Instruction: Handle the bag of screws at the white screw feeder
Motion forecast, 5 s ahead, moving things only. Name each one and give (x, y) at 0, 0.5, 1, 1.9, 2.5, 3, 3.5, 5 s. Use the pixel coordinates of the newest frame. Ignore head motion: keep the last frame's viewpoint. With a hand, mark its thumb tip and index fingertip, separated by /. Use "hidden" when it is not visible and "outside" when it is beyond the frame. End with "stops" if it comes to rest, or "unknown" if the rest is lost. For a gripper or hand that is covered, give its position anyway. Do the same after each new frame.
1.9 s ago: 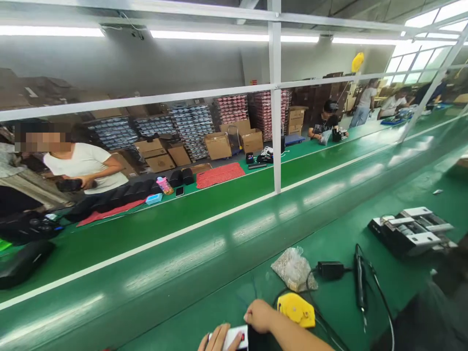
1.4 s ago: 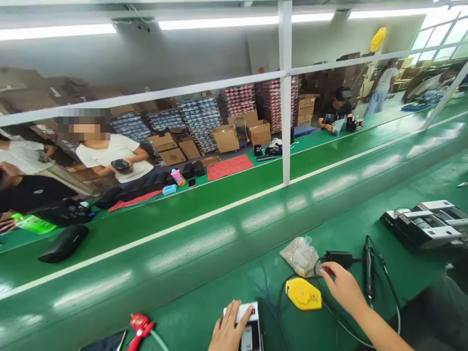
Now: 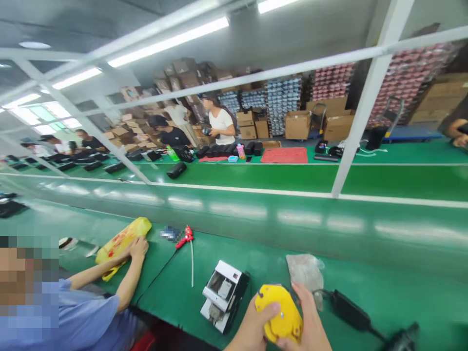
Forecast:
clear plastic bag of screws: (306, 276) (306, 276) (306, 276) (304, 269) (298, 276) (248, 316) (241, 315) (233, 314)
yellow spring tool balancer: (279, 313) (309, 323) (337, 331) (325, 323) stops

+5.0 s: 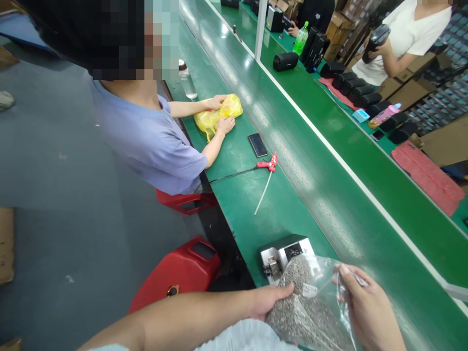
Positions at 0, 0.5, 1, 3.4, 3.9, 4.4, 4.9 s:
clear plastic bag of screws: (309, 306) (306, 309) (307, 310) (317, 314) outside outside (382, 343)
left hand: (290, 285)/(299, 308) (291, 291)/(296, 304) (290, 291)/(297, 306) (302, 328)/(302, 289) outside/(327, 321) outside/(341, 335) (365, 349)/(349, 294)
right hand: (335, 269)/(336, 269) (334, 271)/(331, 272) (336, 273)/(332, 278) unknown

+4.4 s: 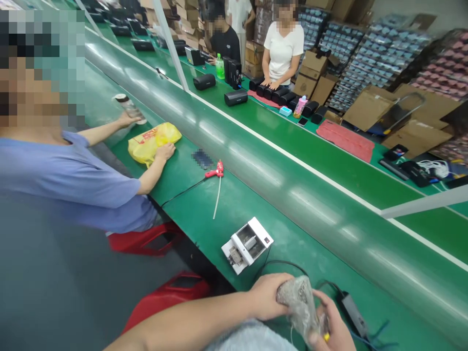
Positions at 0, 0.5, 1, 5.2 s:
clear plastic bag of screws: (301, 304) (324, 272) (325, 270) hidden
left hand: (295, 319)/(298, 285) (318, 286)/(303, 251) (246, 321)/(243, 306) (232, 263)/(233, 244)
right hand: (301, 334)/(309, 287) (337, 277)/(329, 275) (339, 277)/(334, 277) unknown

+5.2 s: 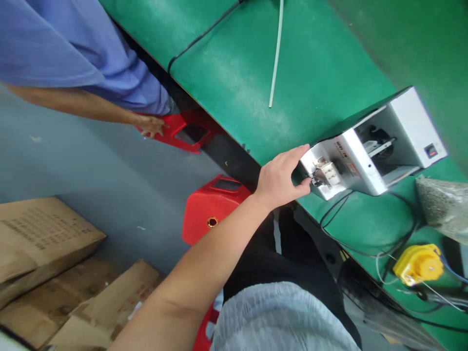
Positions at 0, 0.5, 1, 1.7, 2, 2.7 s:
clear plastic bag of screws: hidden hidden hidden (460, 213) (446, 215) (462, 216)
left hand: (302, 176)/(309, 148) (292, 183)/(288, 156) (296, 201)/(299, 195) outside/(419, 217) (410, 235)/(414, 229) (435, 223)/(433, 245)

